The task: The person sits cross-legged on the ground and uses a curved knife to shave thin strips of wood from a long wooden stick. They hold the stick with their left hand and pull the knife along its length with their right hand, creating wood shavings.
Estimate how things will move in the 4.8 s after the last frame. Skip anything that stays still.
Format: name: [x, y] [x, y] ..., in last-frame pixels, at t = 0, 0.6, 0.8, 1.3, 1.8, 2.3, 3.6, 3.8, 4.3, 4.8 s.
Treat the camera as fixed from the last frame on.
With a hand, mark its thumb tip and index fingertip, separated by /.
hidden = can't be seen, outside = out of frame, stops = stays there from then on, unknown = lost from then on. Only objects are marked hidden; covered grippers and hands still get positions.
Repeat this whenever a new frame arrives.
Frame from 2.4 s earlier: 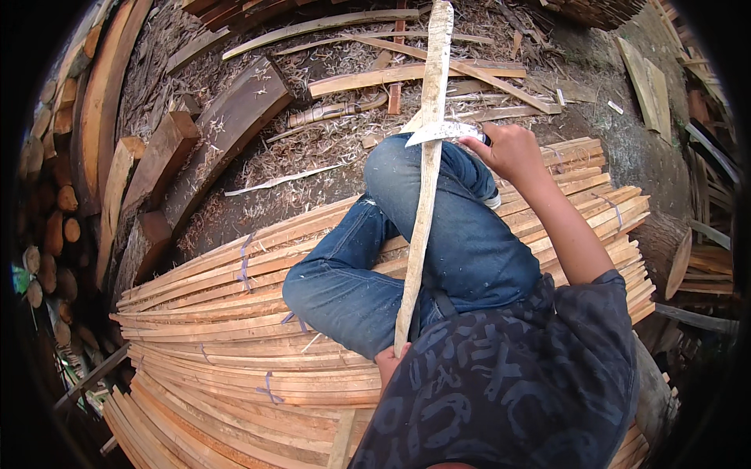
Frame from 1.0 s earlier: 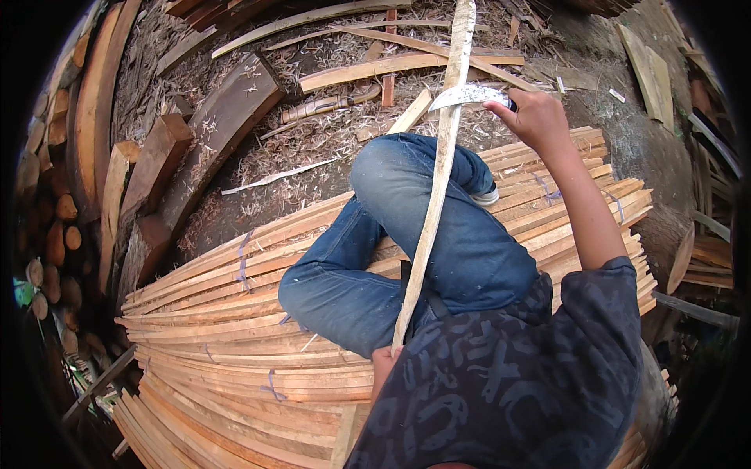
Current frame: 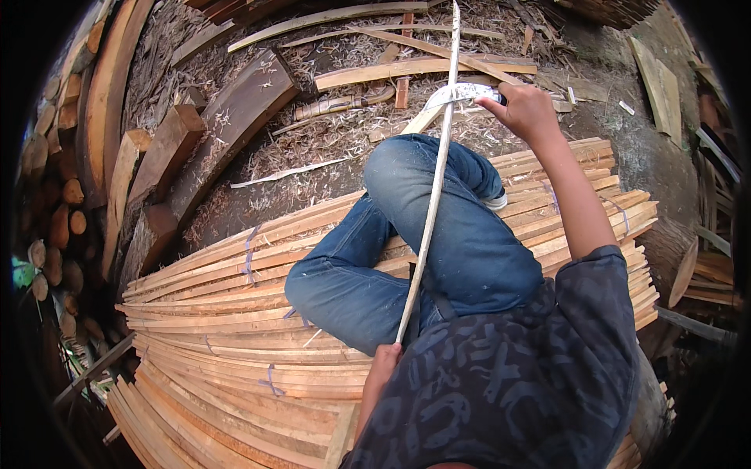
long pale wooden stick: [440, 174] [430, 182] [425, 180] [437, 174] [424, 176] [447, 174] [440, 164] [446, 165] [444, 173] [442, 171]
curved knife with black handle: [467, 91] [442, 156] [440, 142] [523, 24] [448, 124] [471, 128] [483, 32] [464, 110] [468, 91] [444, 136]
left hand: [397, 341]/[397, 360] [382, 340]/[387, 363] [382, 338]/[387, 362] [384, 336]/[390, 359] [387, 339]/[397, 362] [398, 345]/[400, 362] [406, 335]/[405, 356] [410, 336]/[409, 355] stops
right hand: [471, 108]/[504, 105] [458, 158]/[486, 164] [449, 153]/[484, 151] [531, 44]/[550, 70] [460, 129]/[494, 129] [486, 133]/[514, 149] [497, 49]/[524, 71] [468, 125]/[495, 140] [480, 95]/[518, 98] [455, 143]/[490, 144]

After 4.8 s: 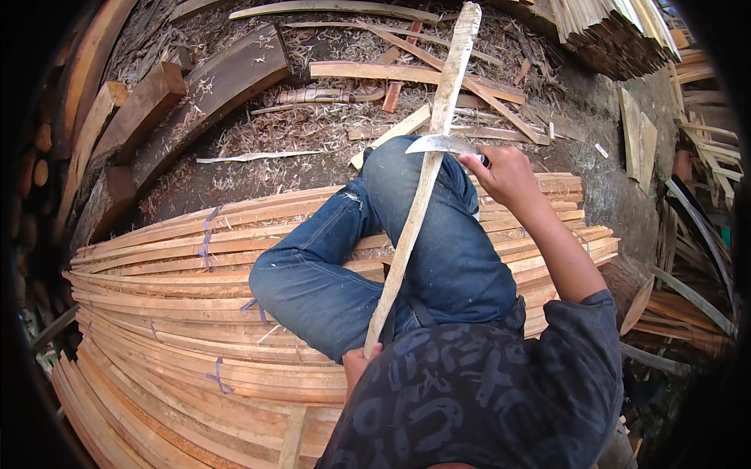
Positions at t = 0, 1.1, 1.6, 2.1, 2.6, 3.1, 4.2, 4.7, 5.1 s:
long pale wooden stick: [427, 178] [406, 175] [396, 174] [393, 175] [387, 182] [399, 171] [412, 178] [420, 180] [407, 171]
curved knife with black handle: [448, 144] [435, 143] [459, 36] [442, 125] [409, 143] [413, 178] [455, 105] [431, 176] [433, 91]
left hand: [379, 344]/[374, 357] [355, 339]/[358, 364] [355, 334]/[359, 358] [341, 330]/[361, 351] [334, 332]/[351, 345] [361, 301]/[361, 315] [390, 311]/[387, 320] [390, 314]/[388, 327] [384, 308]/[388, 320]
right hand: [460, 153]/[489, 161] [458, 154]/[470, 154] [496, 62]/[502, 61] [437, 145]/[442, 153] [421, 157]/[432, 159] [436, 186]/[444, 187] [489, 125]/[495, 123] [463, 175]/[470, 178] [458, 106]/[464, 102]

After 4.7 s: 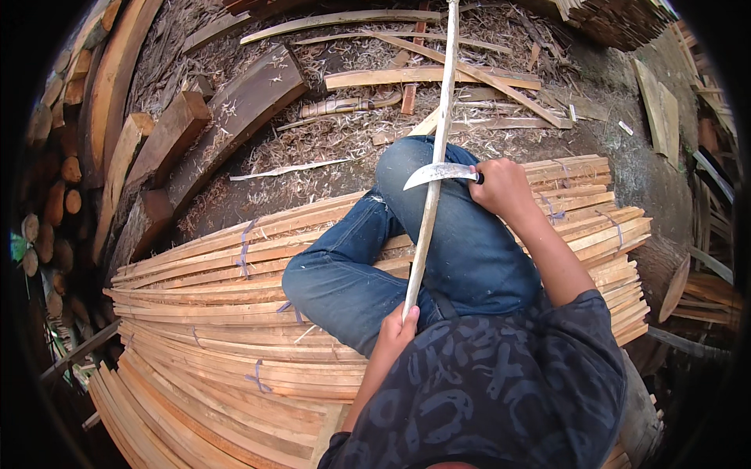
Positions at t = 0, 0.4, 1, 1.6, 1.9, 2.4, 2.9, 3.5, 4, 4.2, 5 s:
long pale wooden stick: [435, 176] [421, 169] [426, 174] [429, 171] [432, 174] [423, 174] [442, 171] [436, 175] [422, 172] [417, 173] [431, 171]
curved knife with black handle: [445, 171] [438, 89] [454, 151] [474, 71] [488, 111] [462, 111] [455, 176] [511, 76] [448, 168] [446, 134] [452, 166]
left hand: [416, 308]/[415, 321] [409, 303]/[415, 314] [409, 306]/[406, 314] [414, 308]/[399, 316] [409, 311]/[399, 320] [418, 304]/[405, 311] [417, 304]/[408, 312] [415, 312]/[405, 318] [418, 302]/[411, 307] stops
right hand: [475, 166]/[484, 168] [463, 99]/[469, 95] [468, 160]/[477, 163] [500, 100]/[506, 103] [497, 132]/[505, 136] [485, 126]/[491, 126] [483, 172]/[489, 176] [528, 107]/[536, 112] [479, 170]/[479, 164] [474, 142]/[477, 136] [480, 169]/[480, 163]

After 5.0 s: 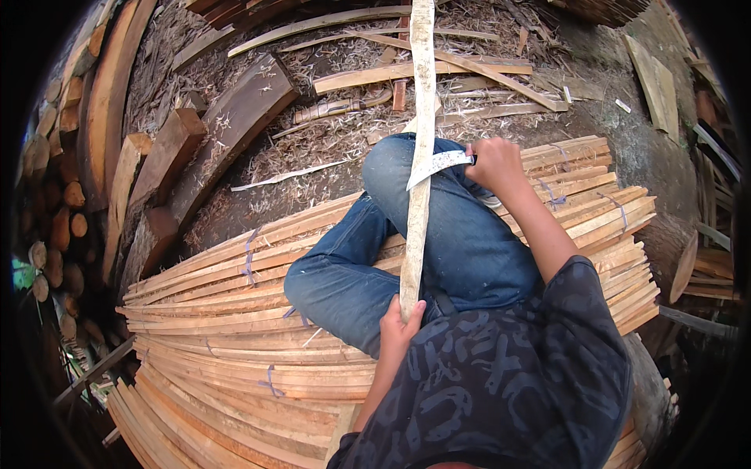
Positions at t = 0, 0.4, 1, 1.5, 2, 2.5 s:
long pale wooden stick: [421, 168] [427, 170] [412, 171] [434, 166] [418, 170] [406, 166]
curved knife with black handle: [442, 161] [477, 77] [442, 146] [472, 103] [439, 149] [424, 127]
right hand: [471, 162]/[471, 156] [492, 101]/[500, 107] [461, 139]/[466, 144] [485, 113]/[492, 113] [460, 136]/[466, 138] [446, 126]/[457, 130]

